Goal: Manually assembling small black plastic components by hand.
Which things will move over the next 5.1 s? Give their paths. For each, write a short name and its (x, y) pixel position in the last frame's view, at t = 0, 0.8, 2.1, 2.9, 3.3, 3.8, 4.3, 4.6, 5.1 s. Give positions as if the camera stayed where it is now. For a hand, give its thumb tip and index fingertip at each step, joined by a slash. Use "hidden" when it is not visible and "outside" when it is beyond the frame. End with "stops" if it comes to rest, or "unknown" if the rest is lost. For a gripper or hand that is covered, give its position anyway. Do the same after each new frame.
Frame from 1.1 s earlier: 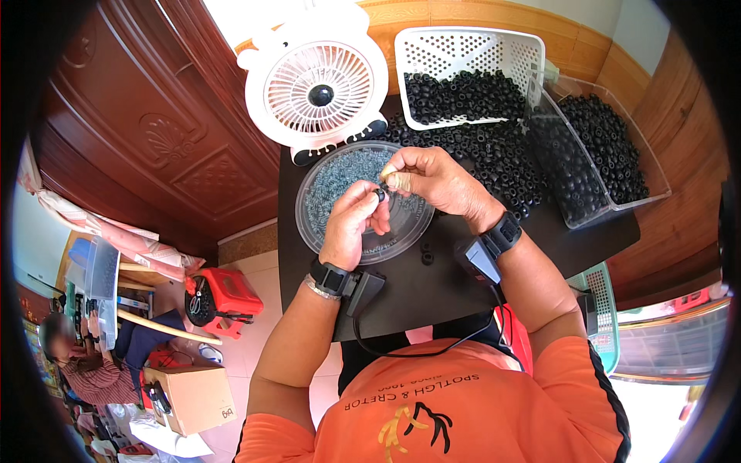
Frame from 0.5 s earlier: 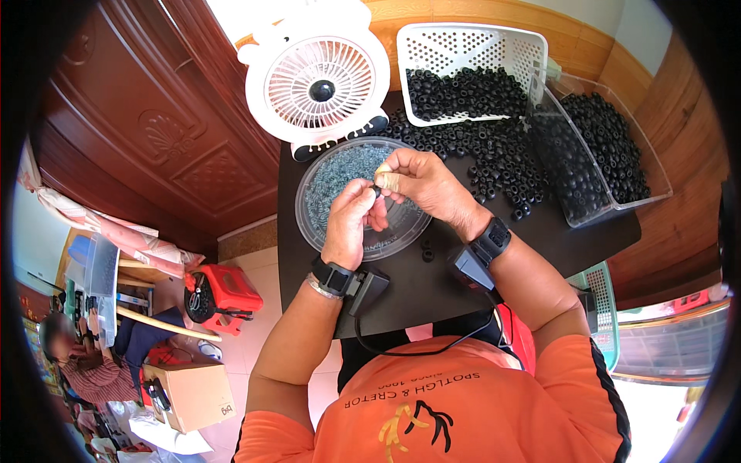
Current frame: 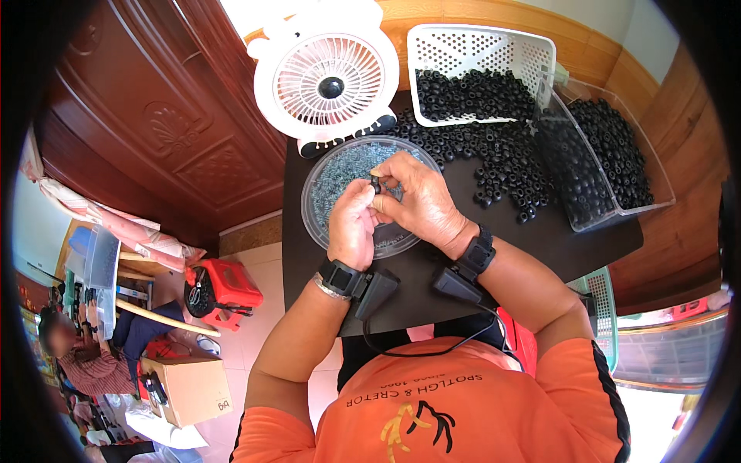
small black rounded plastic cap: (376, 189) (384, 188) (382, 193) (385, 193) (354, 194) (380, 184) (338, 171) (350, 174) (371, 182)
small black plastic ring: (375, 181) (383, 179) (380, 186) (385, 183) (387, 190) (387, 195) (387, 200) hidden hidden
left hand: (363, 185)/(375, 184) (368, 184)/(391, 193) (370, 187)/(390, 202) (371, 185)/(388, 191) (375, 184)/(385, 195) (370, 178)/(381, 189) (326, 169)/(344, 177) (337, 171)/(354, 177) (358, 178)/(374, 184)
right hand: (379, 201)/(380, 176) (389, 198)/(392, 174) (386, 204)/(387, 183) (384, 203)/(390, 181) (381, 204)/(394, 192) (385, 203)/(401, 192) (402, 184)/(403, 178) (388, 203)/(391, 195) (391, 200)/(393, 193)

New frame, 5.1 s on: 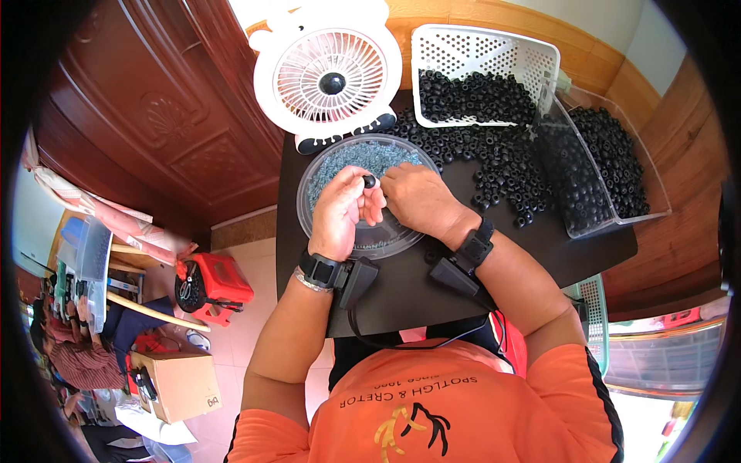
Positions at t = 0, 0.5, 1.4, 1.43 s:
small black rounded plastic cap: (369, 182) (349, 174) (384, 189) (385, 189)
left hand: (356, 177)/(373, 183) (340, 170)/(355, 177) (374, 184)/(388, 189) (375, 184)/(388, 190)
right hand: (388, 200)/(390, 193) (385, 195)/(386, 192) (391, 169)/(378, 172) (391, 170)/(378, 171)

